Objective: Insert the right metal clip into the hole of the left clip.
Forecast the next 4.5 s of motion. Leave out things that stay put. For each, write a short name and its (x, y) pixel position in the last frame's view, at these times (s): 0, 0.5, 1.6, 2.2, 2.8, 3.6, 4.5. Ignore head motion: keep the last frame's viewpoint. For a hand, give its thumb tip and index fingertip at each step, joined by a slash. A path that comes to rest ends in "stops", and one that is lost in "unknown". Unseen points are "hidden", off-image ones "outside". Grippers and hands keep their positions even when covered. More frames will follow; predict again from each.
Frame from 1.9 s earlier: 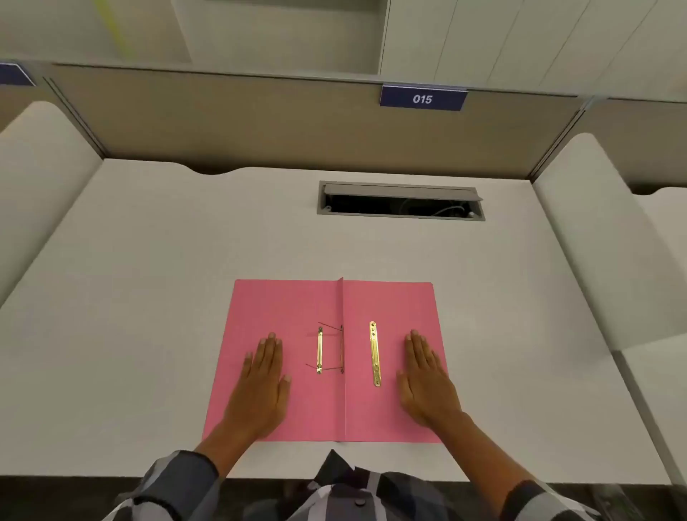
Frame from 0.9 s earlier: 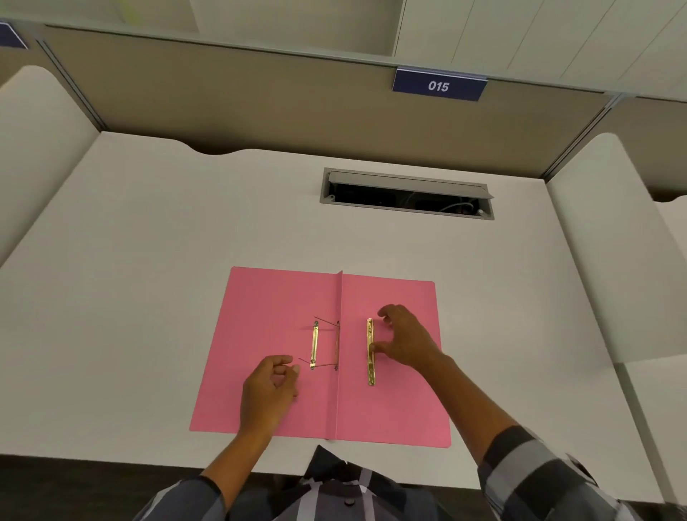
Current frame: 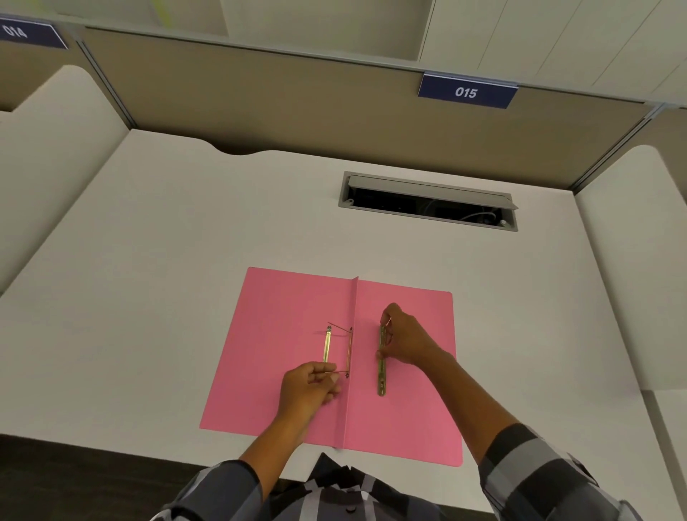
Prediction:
long gold metal clip bar: (382, 360) (355, 347) (344, 351) stops
left hand: (334, 378)/(334, 369) (342, 374)/(347, 362) (325, 354)/(331, 348) (337, 339)/(344, 329) (338, 342)/(347, 329) stops
right hand: (377, 360)/(385, 328) (358, 337)/(364, 311) (348, 342)/(353, 318) (344, 339)/(345, 316) (342, 343)/(345, 319) (349, 341)/(347, 318) (350, 340)/(349, 317)

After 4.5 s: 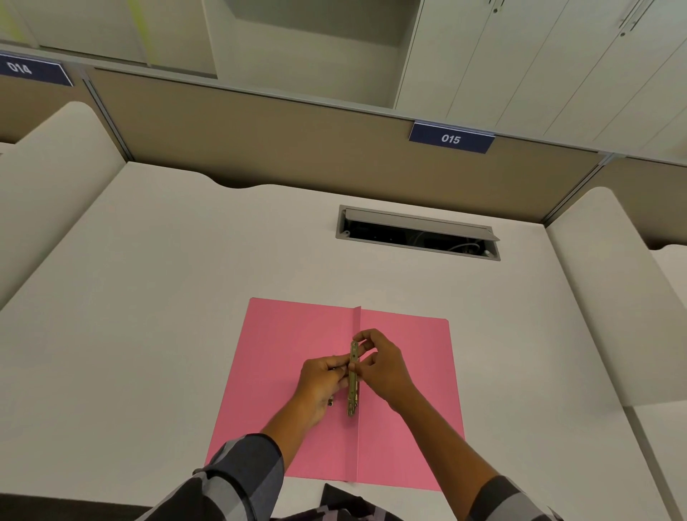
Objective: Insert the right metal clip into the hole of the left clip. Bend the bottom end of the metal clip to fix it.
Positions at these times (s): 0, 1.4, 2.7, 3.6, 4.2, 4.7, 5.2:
left hand: (346, 372)/(357, 359) (331, 372)/(339, 359) (365, 430)/(365, 390) (362, 433)/(360, 389) stops
right hand: (358, 368)/(356, 345) (355, 369)/(356, 348) (364, 374)/(379, 370) (374, 352)/(373, 352) (373, 352)/(372, 350) (368, 352)/(362, 350) (369, 354)/(371, 351)

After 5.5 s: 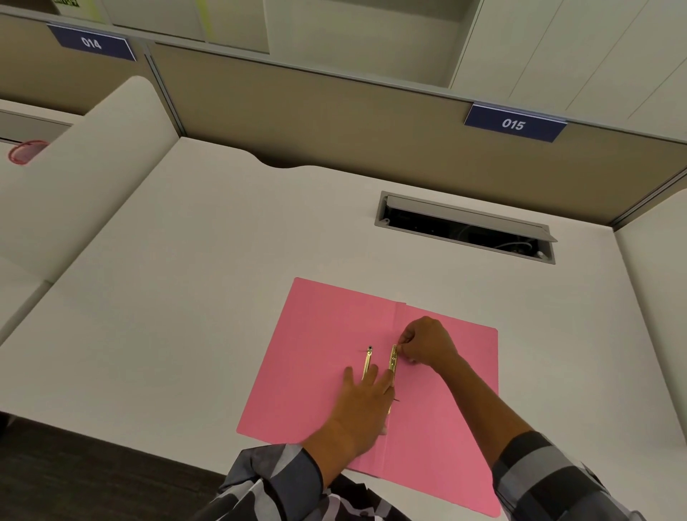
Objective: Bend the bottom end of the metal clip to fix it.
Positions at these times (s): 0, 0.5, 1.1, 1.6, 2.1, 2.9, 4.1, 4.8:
left hand: (380, 426)/(383, 382) (379, 426)/(384, 382) (379, 425)/(383, 380) (378, 424)/(383, 379) (380, 423)/(384, 380) (376, 434)/(388, 384) (364, 415)/(389, 380) (362, 418)/(388, 382)
right hand: (400, 350)/(403, 349) (400, 354)/(404, 353) (401, 349)/(400, 346) (402, 346)/(397, 343) (398, 355)/(403, 352) (389, 406)/(388, 412) (384, 414)/(375, 431) (384, 428)/(390, 436)

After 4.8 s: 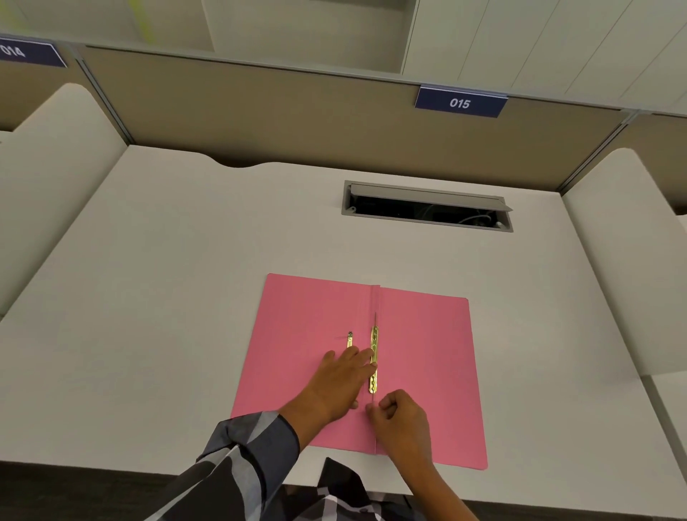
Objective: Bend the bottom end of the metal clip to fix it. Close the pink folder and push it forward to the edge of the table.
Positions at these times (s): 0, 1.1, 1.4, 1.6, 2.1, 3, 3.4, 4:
pink folder: (364, 366) (367, 368) (371, 369) (378, 370) (415, 377) (447, 370) (440, 371) (440, 371)
left hand: (351, 401)/(372, 362) (241, 363)/(247, 367) (252, 354)/(256, 353) (262, 349)/(269, 347) (350, 352)/(349, 341) (381, 361)/(368, 354) (377, 365)/(374, 366) (381, 369)/(386, 368)
right hand: (373, 406)/(379, 412) (368, 429)/(388, 402) (374, 427)/(391, 404) (403, 407)/(408, 400) (468, 394)/(468, 390) (515, 364)/(489, 372) (495, 377)/(487, 373) (490, 386)/(487, 382)

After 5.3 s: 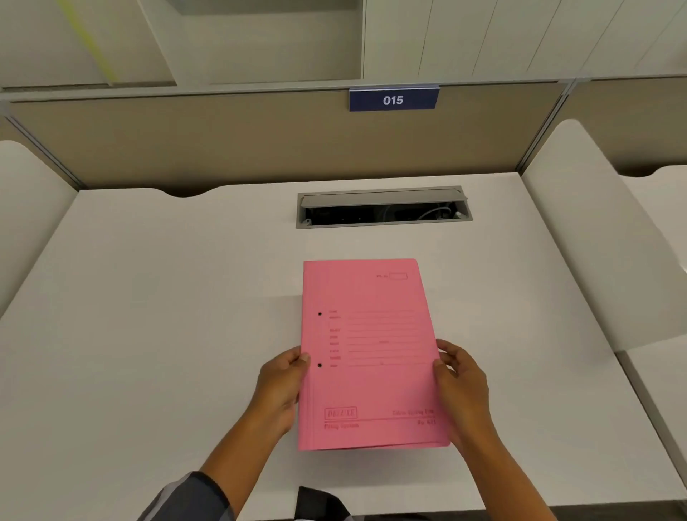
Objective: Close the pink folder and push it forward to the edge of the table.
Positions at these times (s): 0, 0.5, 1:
pink folder: (368, 350) (263, 258) (224, 240)
left hand: (306, 355)/(318, 351) (201, 265)/(210, 255) (175, 246)/(179, 238)
right hand: (442, 360)/(436, 340) (329, 267)/(325, 250) (274, 254)/(257, 249)

